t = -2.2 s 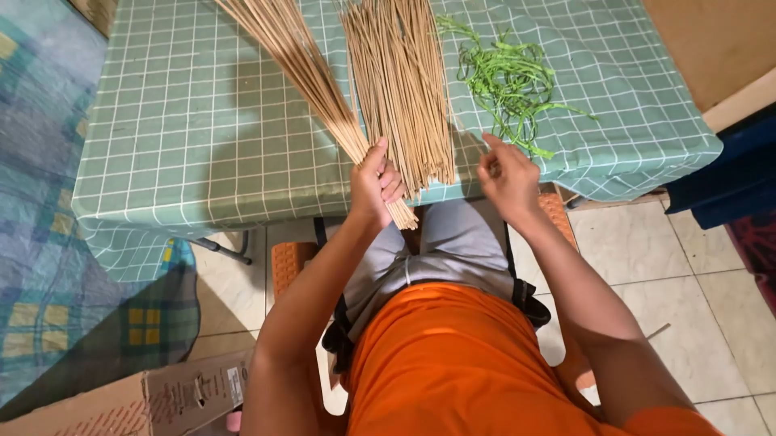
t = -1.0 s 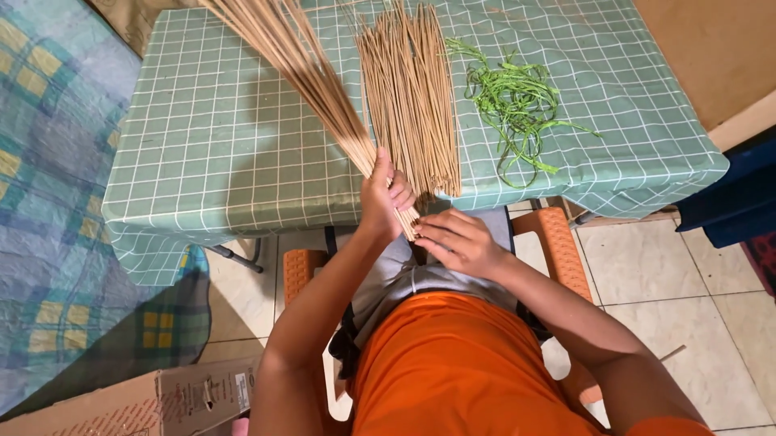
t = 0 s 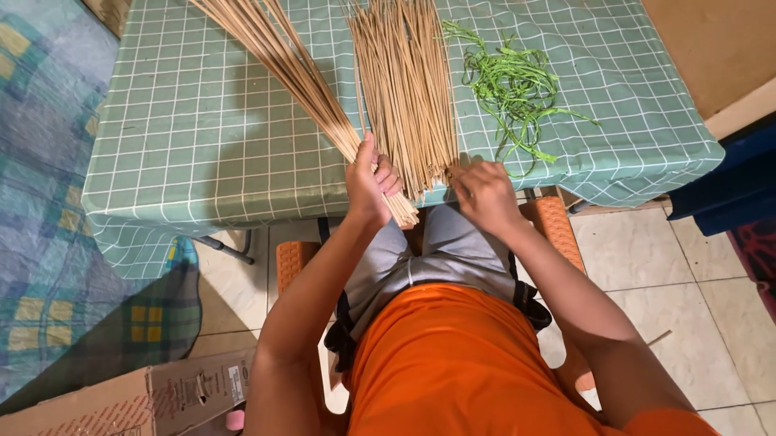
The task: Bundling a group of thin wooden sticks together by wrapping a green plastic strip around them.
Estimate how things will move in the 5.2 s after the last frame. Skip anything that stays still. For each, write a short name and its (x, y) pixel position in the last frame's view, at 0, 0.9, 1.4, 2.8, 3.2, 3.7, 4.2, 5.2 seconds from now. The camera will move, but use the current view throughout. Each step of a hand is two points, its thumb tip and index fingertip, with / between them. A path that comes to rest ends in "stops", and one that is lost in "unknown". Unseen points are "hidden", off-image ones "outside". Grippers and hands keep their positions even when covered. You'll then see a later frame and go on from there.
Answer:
thick bundle of wooden sticks: (320, 102) (328, 104) (334, 106) (324, 110) (321, 109) (304, 109) (296, 107) (274, 153)
left hand: (362, 136)/(374, 162) (370, 137)/(392, 153) (371, 139)/(389, 153) (364, 136)/(375, 161) (368, 139)/(379, 137) (350, 136)/(357, 138) (376, 145)/(392, 179) (403, 165)/(416, 170)
right hand: (454, 182)/(451, 175) (429, 229)/(420, 229) (417, 228)/(417, 209) (448, 168)/(444, 169) (464, 194)/(456, 189) (429, 222)/(418, 221) (404, 206)/(394, 193) (436, 187)/(421, 155)

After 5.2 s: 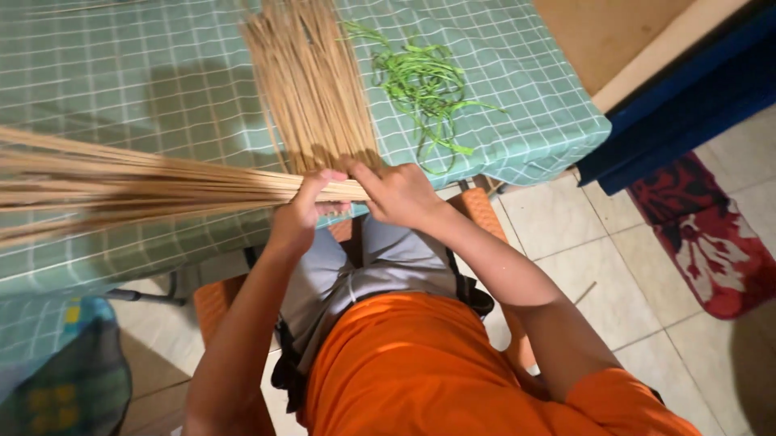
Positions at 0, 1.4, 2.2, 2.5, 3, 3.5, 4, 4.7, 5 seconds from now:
thick bundle of wooden sticks: (170, 187) (188, 177) (168, 152) (150, 161) (172, 148) (167, 194) (203, 182) (126, 182) (132, 180)
green plastic strip: hidden (407, 67) (393, 88) (369, 125) (335, 178) (393, 74) (343, 126) (323, 166) (331, 163)
left hand: (327, 176)/(343, 178) (320, 175)/(339, 182) (303, 183)/(325, 192) (272, 178)/(286, 190) (297, 193)/(320, 201) (285, 170)/(314, 166) (320, 145)/(349, 144) (280, 138)/(308, 141) (284, 152)/(301, 149)
right hand: (366, 194)/(343, 163) (409, 51)/(402, 61) (481, 18)/(472, 13) (504, 50)/(501, 48) (354, 149)/(346, 151) (399, 109)/(378, 105) (361, 167)/(349, 180) (351, 199)/(345, 192) (352, 173)/(342, 161)

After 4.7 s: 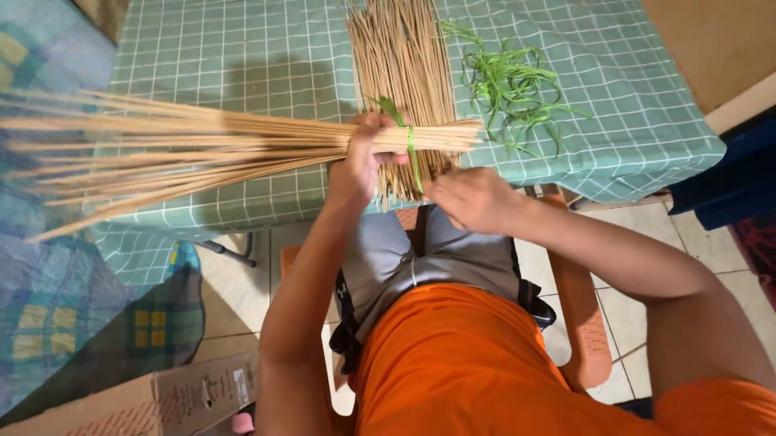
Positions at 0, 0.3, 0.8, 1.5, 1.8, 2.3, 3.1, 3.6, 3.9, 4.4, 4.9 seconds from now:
thick bundle of wooden sticks: (255, 140) (258, 140) (243, 142) (253, 137) (242, 154) (242, 151) (247, 161) (234, 153) (256, 149) (239, 154) (235, 160)
green plastic strip: (412, 150) (420, 149) (403, 133) (427, 161) (414, 152) (414, 163) (406, 157) (404, 153) (416, 169) (407, 166) (408, 162)
left hand: (382, 119)/(402, 126) (381, 132)/(394, 133) (358, 110)/(384, 109) (390, 142)/(406, 148) (380, 137)/(396, 140) (386, 148)/(399, 153) (372, 145)/(388, 151) (372, 140)/(386, 147) (383, 149)/(399, 159) (384, 148)/(392, 152) (408, 152)/(402, 144)
right hand: (432, 184)/(428, 177) (438, 160)/(430, 148) (425, 203)/(427, 198) (448, 113)/(446, 109) (443, 160)/(440, 156) (446, 169)/(442, 170) (424, 209)/(424, 209) (432, 188)/(434, 188) (418, 195)/(428, 202) (406, 155)/(406, 158) (412, 156)/(433, 147)

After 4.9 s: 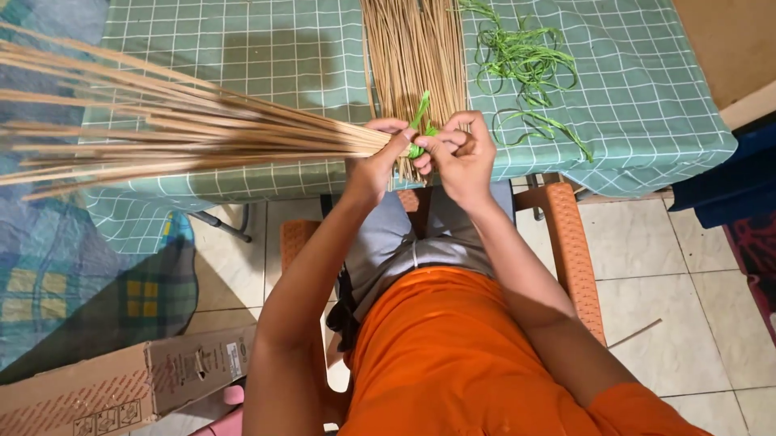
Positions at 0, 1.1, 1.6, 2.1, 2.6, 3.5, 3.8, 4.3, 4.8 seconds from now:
thick bundle of wooden sticks: (236, 131) (228, 141) (223, 133) (234, 126) (235, 123) (249, 93) (253, 86) (340, 74) (485, 47)
green plastic strip: (417, 143) (417, 150) (407, 153) (414, 150) (417, 148) (414, 157) (411, 156) (423, 189) (502, 131)
left hand: (417, 132)/(411, 124) (420, 134)/(424, 130) (400, 126)/(400, 122) (415, 132)/(412, 130) (423, 138)/(418, 138) (404, 129)/(401, 138) (398, 126)/(393, 135) (426, 145)/(425, 133) (398, 133)/(395, 132)
right hand: (421, 136)/(444, 128) (415, 141)/(420, 124) (418, 147)/(404, 136) (412, 148)/(416, 133) (425, 144)/(418, 121) (429, 151)/(424, 145) (435, 161)/(429, 152) (407, 198)/(407, 135) (483, 139)/(494, 94)

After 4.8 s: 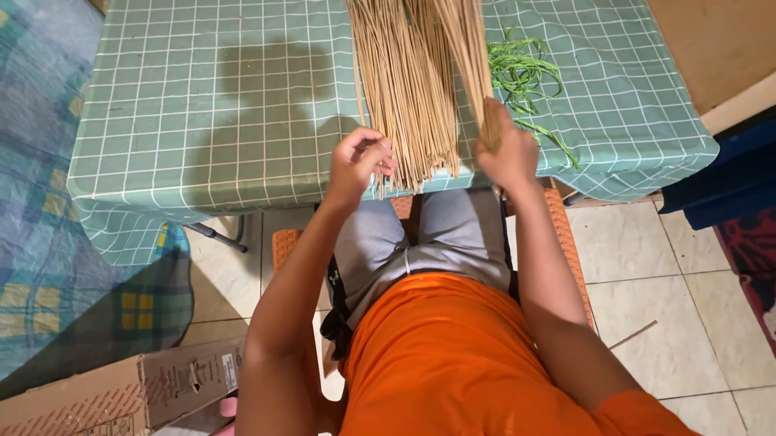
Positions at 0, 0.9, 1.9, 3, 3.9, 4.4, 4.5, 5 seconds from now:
thin bunch of wooden sticks: hidden hidden hidden (387, 109) (381, 93) (382, 93) (384, 93) (388, 93)
left hand: (388, 142)/(385, 141) (359, 137)/(360, 149) (389, 113)/(395, 117) (397, 144)/(406, 136) (392, 127)/(399, 122) (391, 123)/(397, 118) (393, 125)/(399, 118) (394, 133)/(384, 113)
right hand: (473, 146)/(482, 102) (438, 143)/(440, 138) (410, 181)/(406, 169) (436, 167)/(434, 171) (438, 177)/(422, 144) (412, 181)/(405, 177) (409, 184)/(405, 184) (405, 201)/(397, 191)

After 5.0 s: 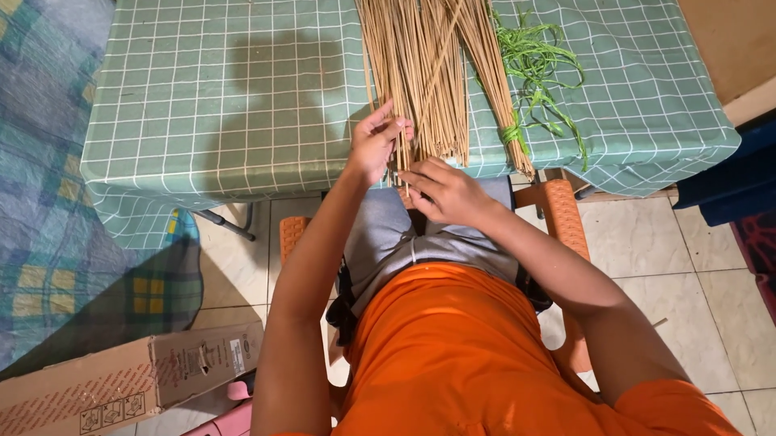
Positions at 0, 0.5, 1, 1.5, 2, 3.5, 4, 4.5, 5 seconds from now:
thin bunch of wooden sticks: (395, 80) (411, 77) (378, 73) (366, 67) (379, 81) (373, 70) (369, 74) (349, 65) (352, 79)
left hand: (400, 121)/(390, 101) (410, 126)/(417, 105) (381, 113)/(395, 106) (372, 114)/(382, 108) (391, 120)/(399, 122) (389, 121)/(407, 123) (381, 119)/(395, 123) (363, 114)/(383, 121) (373, 117)/(387, 127)
right hand: (410, 189)/(402, 180) (406, 194)/(404, 173) (408, 203)/(408, 164) (418, 176)/(413, 173) (417, 196)/(417, 192) (425, 191)/(429, 196) (407, 217)/(403, 206) (417, 188)/(417, 183) (453, 159)/(450, 150)

